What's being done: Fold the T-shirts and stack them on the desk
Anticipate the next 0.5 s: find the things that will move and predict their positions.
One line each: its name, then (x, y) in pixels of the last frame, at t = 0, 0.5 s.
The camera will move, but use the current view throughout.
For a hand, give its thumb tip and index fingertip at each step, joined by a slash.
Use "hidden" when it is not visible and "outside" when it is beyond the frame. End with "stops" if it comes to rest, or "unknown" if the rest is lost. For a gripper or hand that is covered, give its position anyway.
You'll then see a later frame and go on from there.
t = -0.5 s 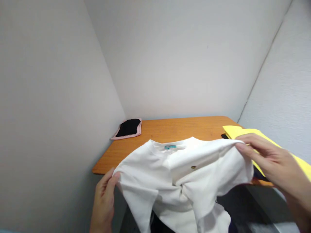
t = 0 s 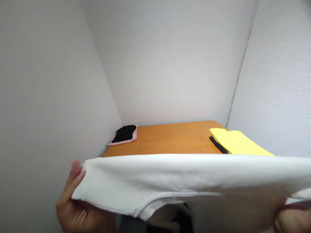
white T-shirt: (190, 184) (178, 153)
left hand: (92, 183)/(85, 169) (134, 120)/(126, 111)

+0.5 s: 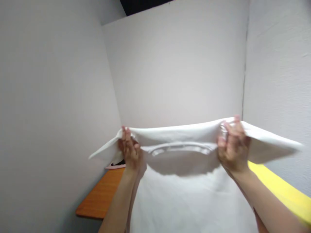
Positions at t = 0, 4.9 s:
white T-shirt: (190, 191) (174, 201)

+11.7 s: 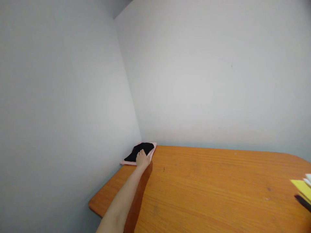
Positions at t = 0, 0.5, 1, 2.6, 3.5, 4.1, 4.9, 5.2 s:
black T-shirt with heart print: (139, 151) (145, 146) (172, 212) outside (203, 204) (203, 211) (204, 217) (194, 219)
left hand: (149, 156)/(145, 151) (141, 144)/(142, 142) (167, 220)/(171, 204) (127, 152)/(126, 141) (176, 166)/(173, 164) (182, 174)/(176, 163) outside outside

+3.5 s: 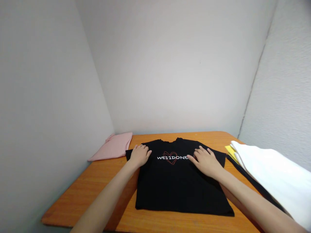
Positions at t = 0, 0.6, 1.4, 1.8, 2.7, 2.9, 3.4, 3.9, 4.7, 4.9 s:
black T-shirt with heart print: (176, 176) (175, 182) (176, 186) (171, 190) (166, 198) (165, 201) (170, 196) (169, 196) (171, 182) (172, 187)
left hand: (153, 151)/(150, 150) (158, 157)/(153, 149) outside/(228, 229) (194, 222)/(191, 221) outside/(146, 228) (137, 224)/(134, 225) (136, 160)/(133, 156) (139, 154)/(135, 157) (170, 168)/(172, 160) (170, 166)/(173, 159)
right hand: (188, 158)/(191, 154) (183, 164)/(187, 153) (205, 149)/(204, 148) (189, 129)/(189, 128) (156, 150)/(153, 144) (140, 144)/(140, 139) (150, 173)/(154, 156) (151, 171)/(153, 166) (137, 213)/(142, 203) (137, 213)/(142, 204)

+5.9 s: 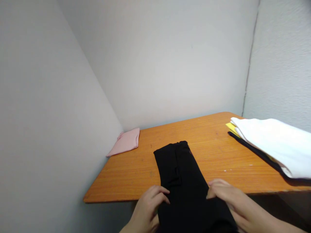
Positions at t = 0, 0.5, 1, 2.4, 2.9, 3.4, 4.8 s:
black T-shirt with heart print: (184, 184) (181, 169) (231, 134) hidden hidden (269, 136) (269, 136)
pink T-shirt: (125, 142) (125, 142) (125, 142) (126, 140) (132, 144) (156, 169) (162, 180)
left hand: (169, 204)/(171, 200) (164, 161)/(161, 162) (214, 123)/(192, 120) (141, 144)/(137, 140) (143, 153)/(141, 154) (138, 175)/(144, 169) (171, 213)/(169, 215)
right hand: (217, 196)/(207, 201) (189, 159)/(199, 160) (252, 121)/(259, 122) unknown

